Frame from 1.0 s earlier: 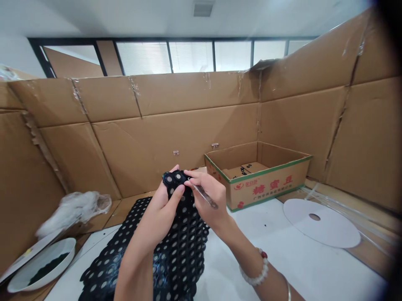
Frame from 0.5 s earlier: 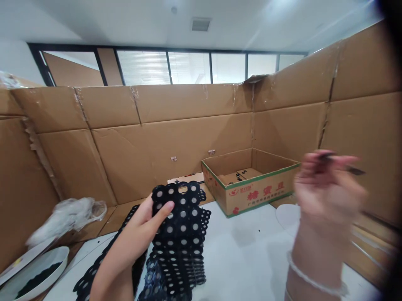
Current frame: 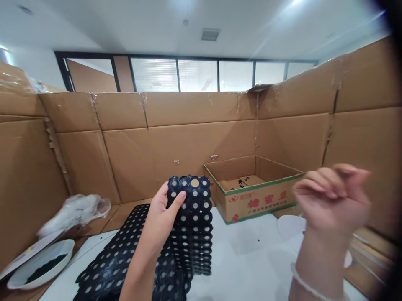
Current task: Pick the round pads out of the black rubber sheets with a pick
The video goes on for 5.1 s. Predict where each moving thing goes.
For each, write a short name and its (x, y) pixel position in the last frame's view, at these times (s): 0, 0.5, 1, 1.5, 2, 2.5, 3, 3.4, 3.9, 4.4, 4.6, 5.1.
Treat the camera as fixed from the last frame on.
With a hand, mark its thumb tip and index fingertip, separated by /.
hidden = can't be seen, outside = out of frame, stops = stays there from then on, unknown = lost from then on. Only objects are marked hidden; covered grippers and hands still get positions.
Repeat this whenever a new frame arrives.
black rubber sheet with round pads: (192, 222) (199, 239) (198, 241) (210, 233) (211, 237) (208, 232) (209, 235) (208, 232) (202, 238) (199, 233) (199, 237) (199, 229)
flat metal pick: (289, 194) (238, 211) (257, 219) (272, 219) (267, 212) (263, 212) (273, 233) (271, 236) (255, 219) (244, 208) (243, 207) (239, 201)
left hand: (187, 187)/(187, 178) (185, 189)/(175, 176) (180, 199)/(171, 177) (197, 217)/(185, 174) (196, 216)/(185, 176) (195, 215)/(181, 170) (187, 218)/(181, 179) (192, 213)/(192, 190) (193, 215)/(188, 180) (191, 206)/(185, 178) (190, 208)/(185, 178) (190, 202)/(187, 177)
right hand: (353, 163)/(326, 172) (204, 193)/(217, 212) (212, 194)/(231, 219) (223, 184)/(239, 214) (222, 182)/(235, 210) (221, 182)/(232, 207) (229, 192)/(239, 218) (225, 192)/(237, 219) (218, 185)/(228, 211) (212, 181)/(225, 205) (212, 180)/(224, 203) (210, 178)/(222, 200)

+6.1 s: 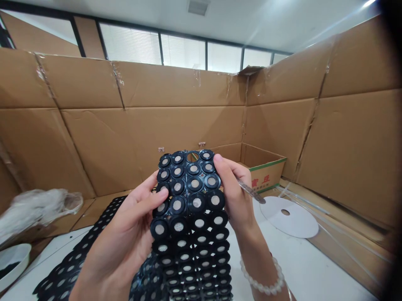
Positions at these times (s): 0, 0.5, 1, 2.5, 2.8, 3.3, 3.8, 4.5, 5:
black rubber sheet with round pads: (190, 224) (189, 223) (188, 221) (188, 221) (187, 223) (183, 222) (185, 222) (168, 209) (171, 208)
flat metal pick: (250, 191) (248, 192) (246, 193) (240, 199) (240, 200) (228, 191) (221, 188) (215, 195) (216, 195)
left hand: (178, 187)/(176, 161) (176, 191)/(174, 162) (177, 187)/(176, 159) (176, 192)/(171, 163) (175, 190)/(172, 164) (163, 188)/(167, 165) (161, 185)/(165, 164) (150, 182)/(156, 159) (147, 176)/(152, 155)
right hand: (215, 154)/(224, 185) (213, 154)/(222, 185) (211, 154)/(222, 186) (207, 160)/(210, 194) (206, 160)/(208, 195) (194, 161)/(198, 199) (190, 163)/(197, 196) (177, 182)/(191, 201) (179, 178)/(189, 196)

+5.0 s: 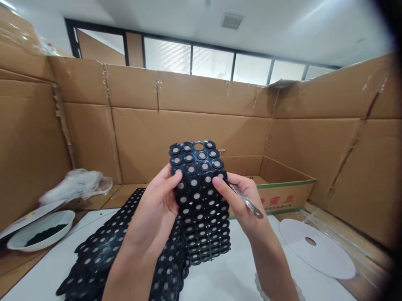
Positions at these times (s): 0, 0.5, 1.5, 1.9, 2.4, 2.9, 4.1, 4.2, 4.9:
black rubber sheet with round pads: (202, 203) (213, 219) (220, 215) (211, 217) (209, 208) (216, 209) (216, 204) (215, 203) (207, 215)
flat metal pick: (246, 200) (263, 200) (266, 198) (251, 195) (247, 193) (255, 190) (267, 193) (267, 193) (249, 197)
left hand: (186, 171)/(189, 154) (201, 180)/(207, 167) (212, 188)/(215, 177) (204, 183)/(205, 172) (203, 177)/(203, 168) (210, 189)/(210, 171) (209, 190)/(208, 190) (206, 188)/(205, 187) (199, 183)/(199, 180)
right hand: (211, 177)/(217, 196) (224, 177)/(226, 196) (233, 168)/(224, 186) (223, 169)/(221, 191) (220, 168)/(216, 189) (226, 166)/(220, 184) unknown

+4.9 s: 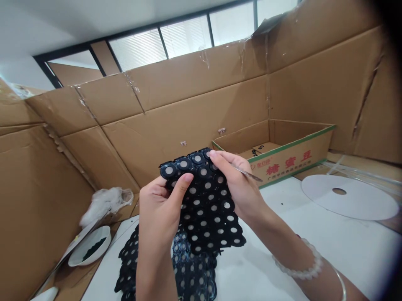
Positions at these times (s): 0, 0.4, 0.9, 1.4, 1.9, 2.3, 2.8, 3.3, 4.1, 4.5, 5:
black rubber sheet with round pads: (206, 202) (203, 198) (196, 192) (203, 201) (205, 204) (212, 195) (208, 201) (201, 194) (200, 193) stops
flat metal pick: (246, 172) (241, 180) (221, 184) (234, 181) (232, 177) (244, 160) (241, 157) (242, 174) (239, 178) stops
left hand: (190, 173)/(191, 170) (189, 174)/(189, 168) (185, 170)/(185, 171) (186, 170)/(190, 166) (184, 167)/(188, 164) (206, 180)/(207, 168) (202, 178)/(204, 162) (188, 170)/(187, 161) (179, 170)/(179, 162) (185, 181)/(182, 168) (185, 179)/(184, 173)
right hand: (209, 151)/(212, 172) (209, 149)/(222, 176) (186, 173)/(194, 174) (193, 170)/(197, 171) (191, 172)/(198, 172) (208, 153)/(204, 154) (208, 150)/(205, 160) (202, 161)/(207, 172) (196, 168)/(208, 178) (197, 167)/(204, 174) (200, 166)/(203, 173)

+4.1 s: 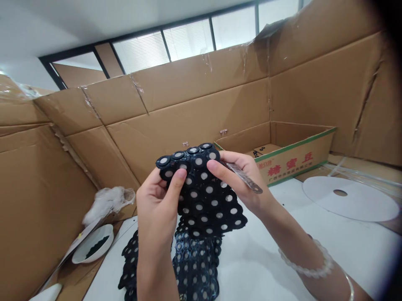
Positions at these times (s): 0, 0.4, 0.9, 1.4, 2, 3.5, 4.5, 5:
black rubber sheet with round pads: (205, 191) (202, 191) (203, 191) (199, 184) (200, 186) (209, 182) (204, 183) (203, 187)
flat metal pick: (243, 176) (243, 177) (244, 175) (242, 175) (244, 176) (252, 170) stops
left hand: (185, 168)/(185, 160) (190, 178)/(187, 166) (191, 177)/(189, 171) (189, 174)/(187, 165) (197, 179)/(192, 167) (208, 187)/(206, 186) (198, 177)/(200, 169) (196, 175)/(196, 168)
right hand: (202, 166)/(212, 176) (203, 165)/(208, 173) (205, 164)/(208, 172) (204, 165)/(209, 177) (201, 169)/(213, 177) (216, 154)/(209, 154) (215, 149)/(205, 161) (214, 152)/(203, 160)

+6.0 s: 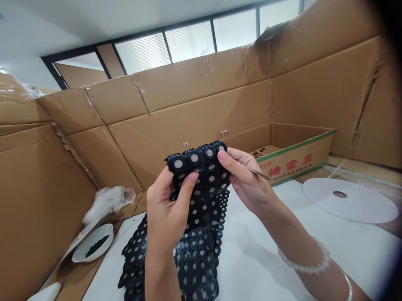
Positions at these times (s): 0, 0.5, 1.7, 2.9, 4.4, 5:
black rubber sheet with round pads: (202, 179) (202, 180) (205, 182) (196, 175) (202, 171) (192, 173)
flat metal pick: (257, 172) (251, 172) (250, 170) (257, 166) (252, 159) (245, 161)
left hand: (197, 173)/(198, 164) (196, 172)/(196, 162) (174, 168)/(192, 167) (172, 160)/(179, 161) (179, 157)/(195, 173) (184, 166)/(187, 207)
right hand: (217, 152)/(206, 155) (215, 158)/(205, 154) (214, 158)/(217, 172) (218, 162)/(216, 173) (219, 153)/(217, 150) (210, 159)/(204, 162)

